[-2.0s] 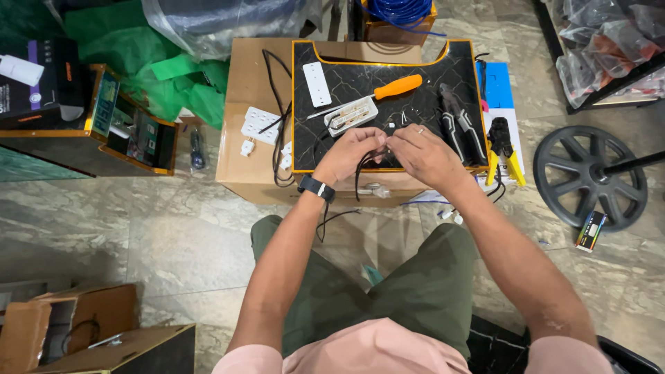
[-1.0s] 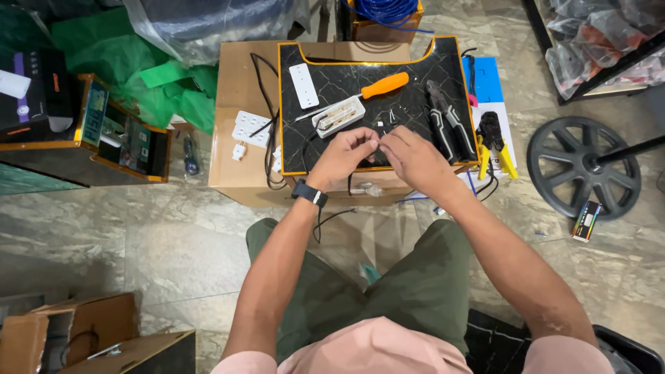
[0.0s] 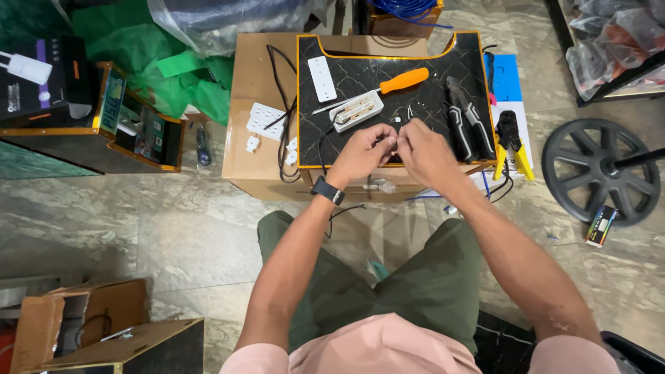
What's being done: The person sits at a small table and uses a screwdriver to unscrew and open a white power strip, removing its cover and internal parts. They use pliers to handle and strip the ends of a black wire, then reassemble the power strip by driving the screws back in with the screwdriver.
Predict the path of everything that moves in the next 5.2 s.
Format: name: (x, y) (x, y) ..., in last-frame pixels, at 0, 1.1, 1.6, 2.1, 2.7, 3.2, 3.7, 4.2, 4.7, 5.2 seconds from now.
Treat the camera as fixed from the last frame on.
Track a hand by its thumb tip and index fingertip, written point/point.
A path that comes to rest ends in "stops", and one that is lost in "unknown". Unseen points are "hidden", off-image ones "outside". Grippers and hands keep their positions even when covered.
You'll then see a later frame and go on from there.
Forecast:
orange-handled screwdriver: (381, 89) (381, 89) (384, 88) (387, 73) (443, 56) (427, 44) (444, 50) (457, 51) (453, 48) (472, 47)
white power strip cover: (322, 79) (322, 79) (322, 79) (309, 54) (302, 53) stops
black power cord: (369, 177) (317, 189) (319, 183) (318, 183) (319, 188) (320, 188) (319, 189) (319, 189) (318, 190) (325, 161)
left hand: (395, 139)/(395, 145) (358, 132)/(357, 115) (349, 105)/(345, 106) (346, 101)/(344, 98) (349, 109)/(350, 104) (349, 111)/(348, 109) (350, 111)/(349, 108) (349, 110)/(348, 107) (352, 106)/(350, 104) (406, 107)/(401, 91)
right hand: (402, 140)/(405, 139) (378, 125)/(378, 121) (415, 93)/(401, 73) (413, 78)/(416, 58) (456, 32)/outside (435, 34)/outside (456, 33)/outside (470, 34)/outside (464, 34)/outside (488, 29)/outside

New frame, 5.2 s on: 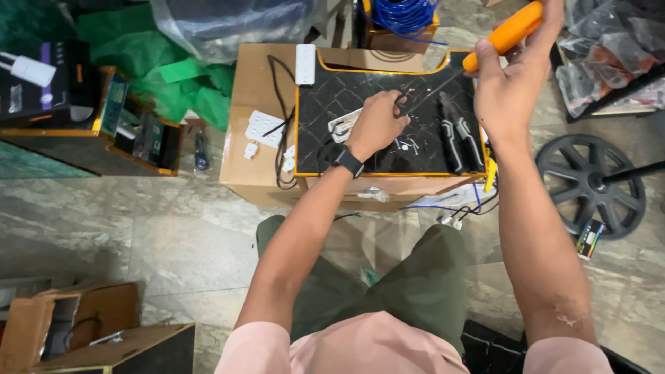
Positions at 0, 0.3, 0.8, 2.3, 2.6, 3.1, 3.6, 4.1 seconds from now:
orange-handled screwdriver: (469, 64) (491, 75) (479, 81) (401, 92) (398, 90) (398, 77) (397, 76) (388, 66)
open white power strip body: (350, 124) (350, 124) (350, 124) (361, 122) stops
black power cord: (321, 158) (321, 158) (321, 158) (325, 196) stops
left hand: (405, 119)/(400, 104) (410, 119)/(407, 118) (366, 92)/(360, 96) (348, 129)/(345, 117) (349, 126)/(348, 113) stops
right hand: (484, 48)/(542, 0) (507, 62)/(569, 16) (492, 73)/(549, 29) (402, 82)/(435, 42) (401, 81)/(429, 38) (404, 66)/(438, 27) (402, 62)/(435, 26) (389, 46)/(418, 10)

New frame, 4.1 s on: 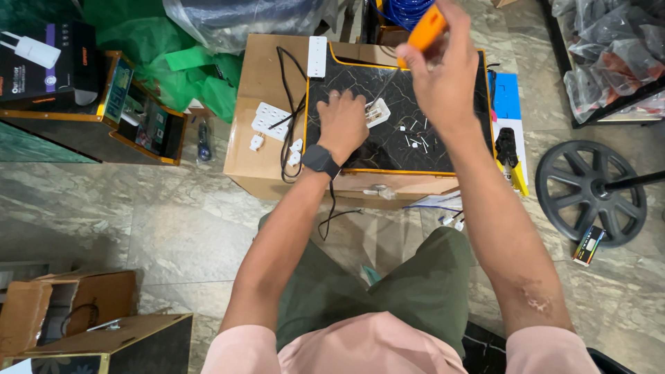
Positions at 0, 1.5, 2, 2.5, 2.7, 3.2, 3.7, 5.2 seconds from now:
orange-handled screwdriver: (403, 62) (393, 58) (389, 58) (399, 61) (395, 59) (394, 62) (387, 57) (394, 62)
right hand: (404, 42)/(437, 5) (412, 14)/(427, 6) (407, 17)/(414, 9) (410, 11)/(428, 1) (421, 16)/(427, 5) (398, 22)/(419, 5) (410, 19)/(414, 5) (397, 34)/(422, 10)

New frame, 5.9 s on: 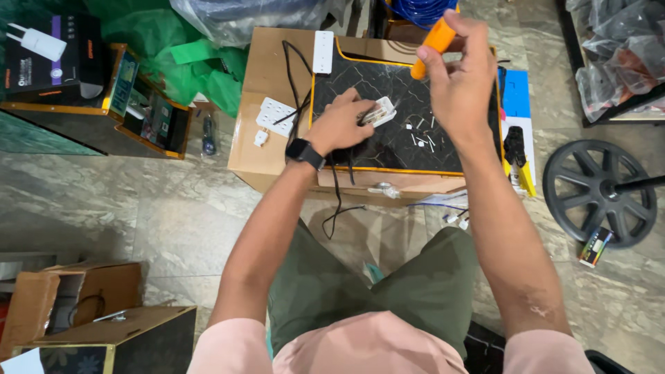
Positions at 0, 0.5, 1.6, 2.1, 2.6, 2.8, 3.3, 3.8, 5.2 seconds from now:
left hand: (370, 128)/(376, 103) (362, 119)/(370, 107) (361, 120)/(369, 113) (362, 120)/(369, 113) (364, 119)/(369, 114) (364, 119)/(368, 113) (367, 120)/(370, 114) (365, 120)/(368, 115) (371, 128)/(373, 118)
right hand: (420, 50)/(447, 19) (404, 49)/(429, 19) (421, 50)/(451, 6) (412, 59)/(442, 17) (412, 58)/(440, 16) (410, 58)/(435, 16) (417, 56)/(443, 14) (425, 57)/(443, 18) (421, 33)/(440, 23)

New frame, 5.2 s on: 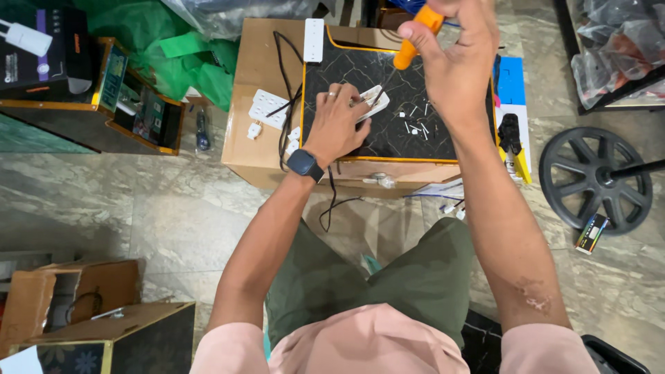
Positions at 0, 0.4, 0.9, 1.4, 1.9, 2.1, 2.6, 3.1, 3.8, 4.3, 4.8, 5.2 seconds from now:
orange-handled screwdriver: (401, 62) (393, 58) (390, 56) (394, 58) (394, 52) (398, 57) (405, 57) (422, 76) (384, 108) (381, 102) (387, 104) (387, 104)
open white power strip body: (369, 104) (370, 104) (372, 105) (371, 107) (371, 107) (370, 107) (368, 106) (366, 104) (360, 115) (344, 96) (353, 94) (350, 95)
black power cord: (331, 181) (332, 182) (334, 182) (334, 183) (333, 183) (333, 184) (332, 182) (332, 181) (346, 178) (356, 174) (349, 169) (349, 170)
left hand: (365, 120)/(367, 110) (364, 122)/(366, 114) (366, 123)/(368, 115) (366, 124)/(368, 116) (365, 125)/(367, 116) (365, 126)/(367, 116) (363, 124)/(364, 115) (363, 124)/(374, 107) (345, 115)/(346, 107) (331, 99)/(329, 83) (341, 99)/(344, 84) (346, 107)/(348, 94)
right hand: (412, 20)/(431, 8) (398, 21)/(420, 9) (403, 16)/(420, 6) (397, 17)/(416, 2) (408, 24)/outside (401, 24)/(427, 5) (401, 23)/(429, 5) (423, 87)/(421, 72) (379, 150)/(365, 130) (371, 136)/(364, 120) (357, 124)/(348, 102) (357, 122)/(358, 114)

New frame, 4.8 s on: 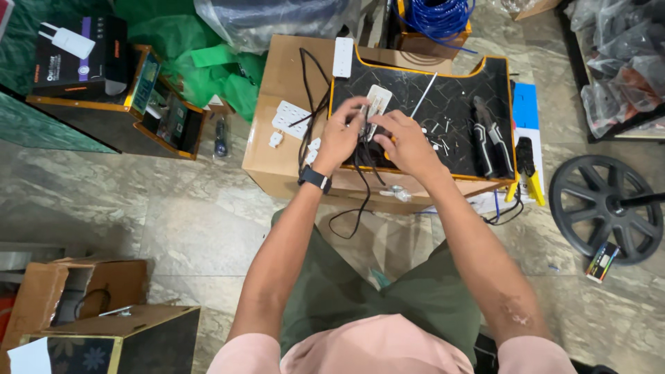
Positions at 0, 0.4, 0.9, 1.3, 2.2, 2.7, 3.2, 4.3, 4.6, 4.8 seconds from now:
open white power strip body: (374, 111) (371, 111) (367, 112) (368, 112) (372, 120) (368, 125) (369, 127) (371, 124) (373, 125) (378, 122)
black power cord: (366, 183) (365, 183) (362, 185) (359, 184) (349, 191) (351, 196) (348, 195) (355, 195) stops
left hand: (361, 115)/(366, 101) (366, 123)/(368, 111) (354, 125)/(366, 108) (361, 137)/(368, 107) (363, 143)/(379, 113) (355, 148)/(370, 109) (353, 137)/(364, 112) (360, 157)/(370, 110) (359, 154)/(370, 108) (361, 150)/(366, 112)
right hand: (377, 140)/(370, 118) (376, 137)/(378, 130) (369, 137)/(371, 133) (370, 142)/(367, 133) (371, 150)/(367, 148) (365, 146)/(387, 97) (365, 148)/(387, 102) (369, 145)/(390, 98) (370, 144)/(392, 98) (374, 141)/(400, 95)

